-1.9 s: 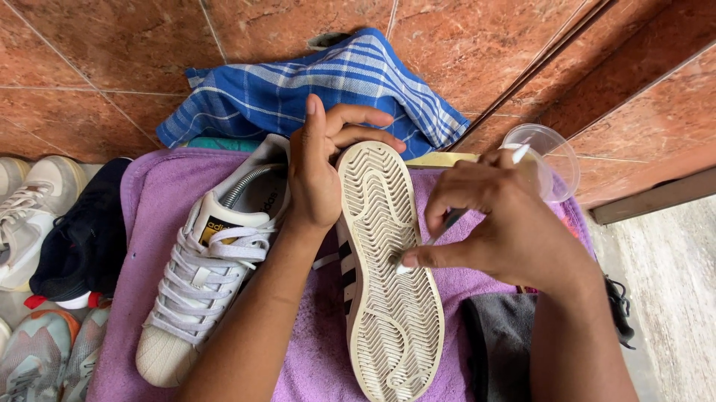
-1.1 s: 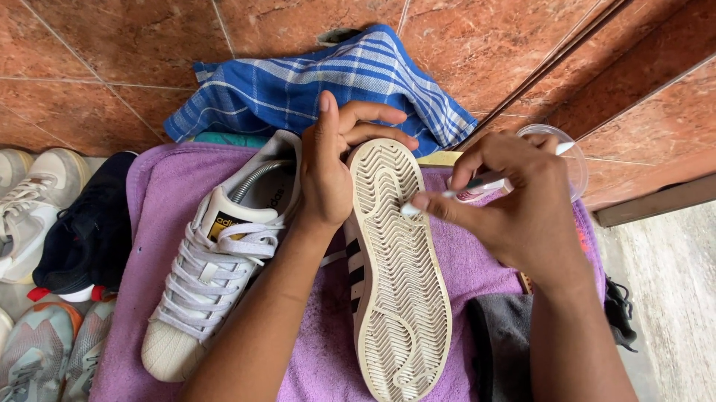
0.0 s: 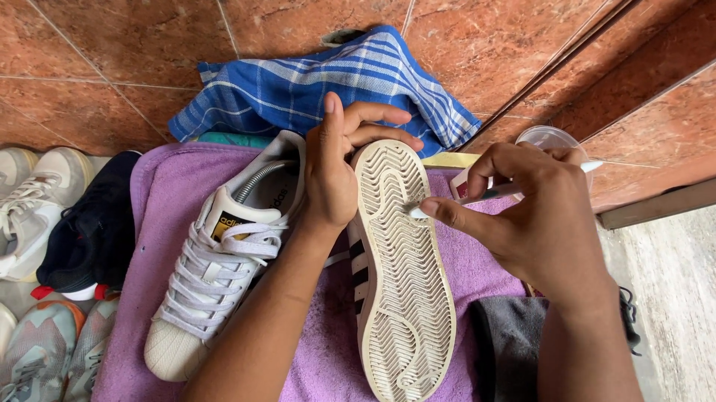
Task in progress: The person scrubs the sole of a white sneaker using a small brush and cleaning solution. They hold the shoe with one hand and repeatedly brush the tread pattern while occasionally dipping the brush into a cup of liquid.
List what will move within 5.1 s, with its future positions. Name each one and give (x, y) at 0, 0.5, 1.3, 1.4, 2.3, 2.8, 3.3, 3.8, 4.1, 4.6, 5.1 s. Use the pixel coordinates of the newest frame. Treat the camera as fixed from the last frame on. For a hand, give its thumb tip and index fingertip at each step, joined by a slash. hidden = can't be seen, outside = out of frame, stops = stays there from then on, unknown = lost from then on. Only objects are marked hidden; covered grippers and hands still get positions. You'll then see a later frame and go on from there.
white toothbrush: (506, 190) (494, 188) (497, 197) (477, 196) (487, 180) (485, 177) (493, 185) (509, 170) (510, 172) (510, 173) (487, 189)
right hand: (423, 210)/(467, 203) (411, 202)/(465, 198) (401, 210)/(461, 203) (386, 199)/(439, 198) (402, 179)/(459, 186) (409, 173)/(465, 181) (419, 203)/(465, 192) (439, 165)/(489, 169) (436, 169)/(490, 171) (434, 170)/(488, 169) (416, 204)/(462, 193)

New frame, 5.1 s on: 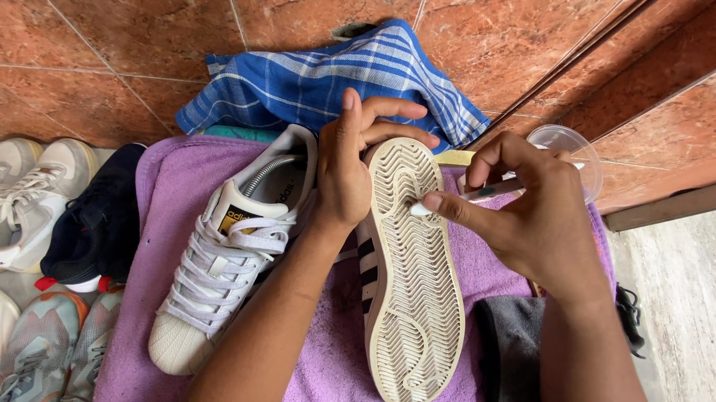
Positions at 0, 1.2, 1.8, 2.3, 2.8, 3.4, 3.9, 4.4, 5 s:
white toothbrush: (499, 188) (499, 184) (517, 178) (481, 189) (490, 179) (495, 176) (508, 145) (485, 142) (511, 137)
left hand: (347, 92)/(425, 118) (347, 91)/(424, 118) (346, 93)/(423, 119) (345, 93)/(424, 118) (345, 93)/(427, 117) (343, 94)/(427, 117) (346, 94)/(428, 107) (346, 94)/(425, 100) (346, 95)/(422, 98)
right hand: (425, 201)/(473, 191) (427, 204)/(469, 191) (437, 201)/(486, 189) (407, 218)/(461, 198) (404, 198)/(464, 190) (414, 166)/(476, 173) (407, 152)/(472, 140) (398, 153)/(455, 139) (411, 135)/(478, 135)

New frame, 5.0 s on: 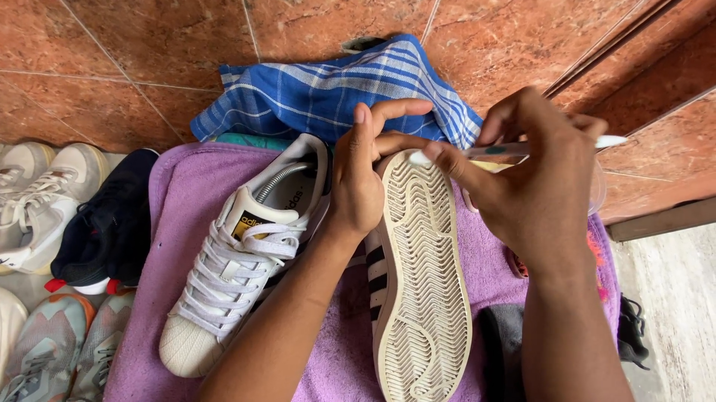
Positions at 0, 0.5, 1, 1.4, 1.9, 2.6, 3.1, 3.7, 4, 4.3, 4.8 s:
white toothbrush: (517, 150) (494, 155) (511, 166) (526, 165) (501, 160) (496, 161) (479, 164) (476, 165) (504, 152) (475, 164) (526, 164)
right hand: (420, 146)/(485, 147) (413, 145)/(466, 155) (422, 166)/(477, 172) (436, 163)/(496, 171) (415, 161)/(469, 154) (406, 176)/(461, 159) (401, 173)/(461, 158) (404, 183)/(443, 174) (424, 160)/(470, 158) (403, 179)/(443, 174) (441, 174)/(490, 178)

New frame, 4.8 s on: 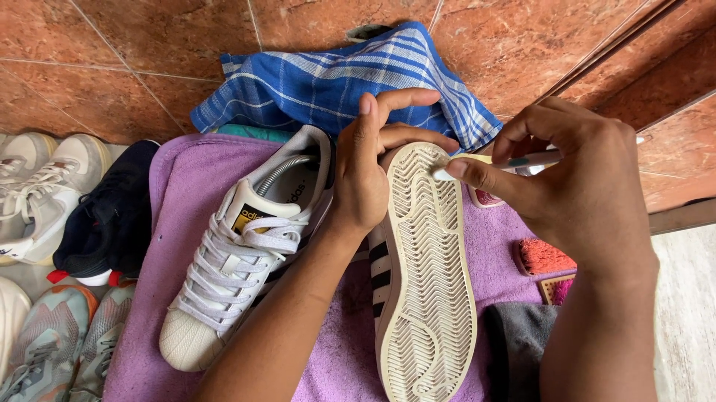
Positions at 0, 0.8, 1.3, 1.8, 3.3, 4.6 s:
white toothbrush: (538, 157) (511, 157) (515, 152) (502, 155) (507, 154) (528, 164)
right hand: (448, 166)/(500, 172) (430, 156)/(473, 161) (430, 139)/(477, 150) (421, 149)/(463, 156) (429, 136)/(471, 155) (454, 177)/(499, 178)

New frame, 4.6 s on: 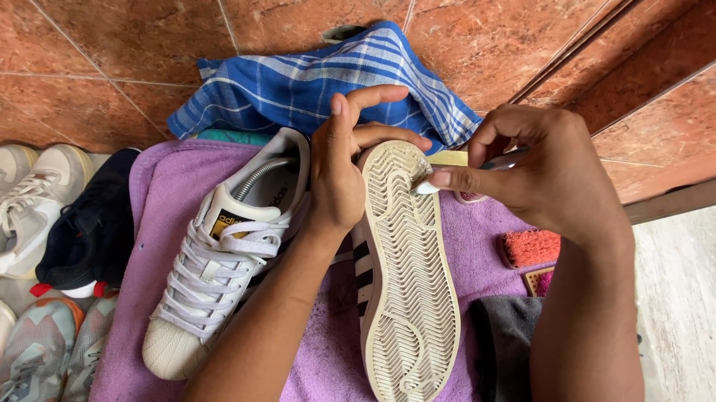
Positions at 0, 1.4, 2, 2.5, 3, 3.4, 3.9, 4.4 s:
white toothbrush: (503, 161) (468, 189) (471, 188) (483, 177) (492, 161) (490, 165) (489, 161) (483, 172)
right hand: (432, 176)/(476, 176) (397, 236)/(444, 211) (397, 234)/(442, 207) (402, 211)/(449, 194) (407, 189)/(456, 177) (412, 198)/(454, 181) (407, 181)/(450, 176) (403, 193)/(442, 184)

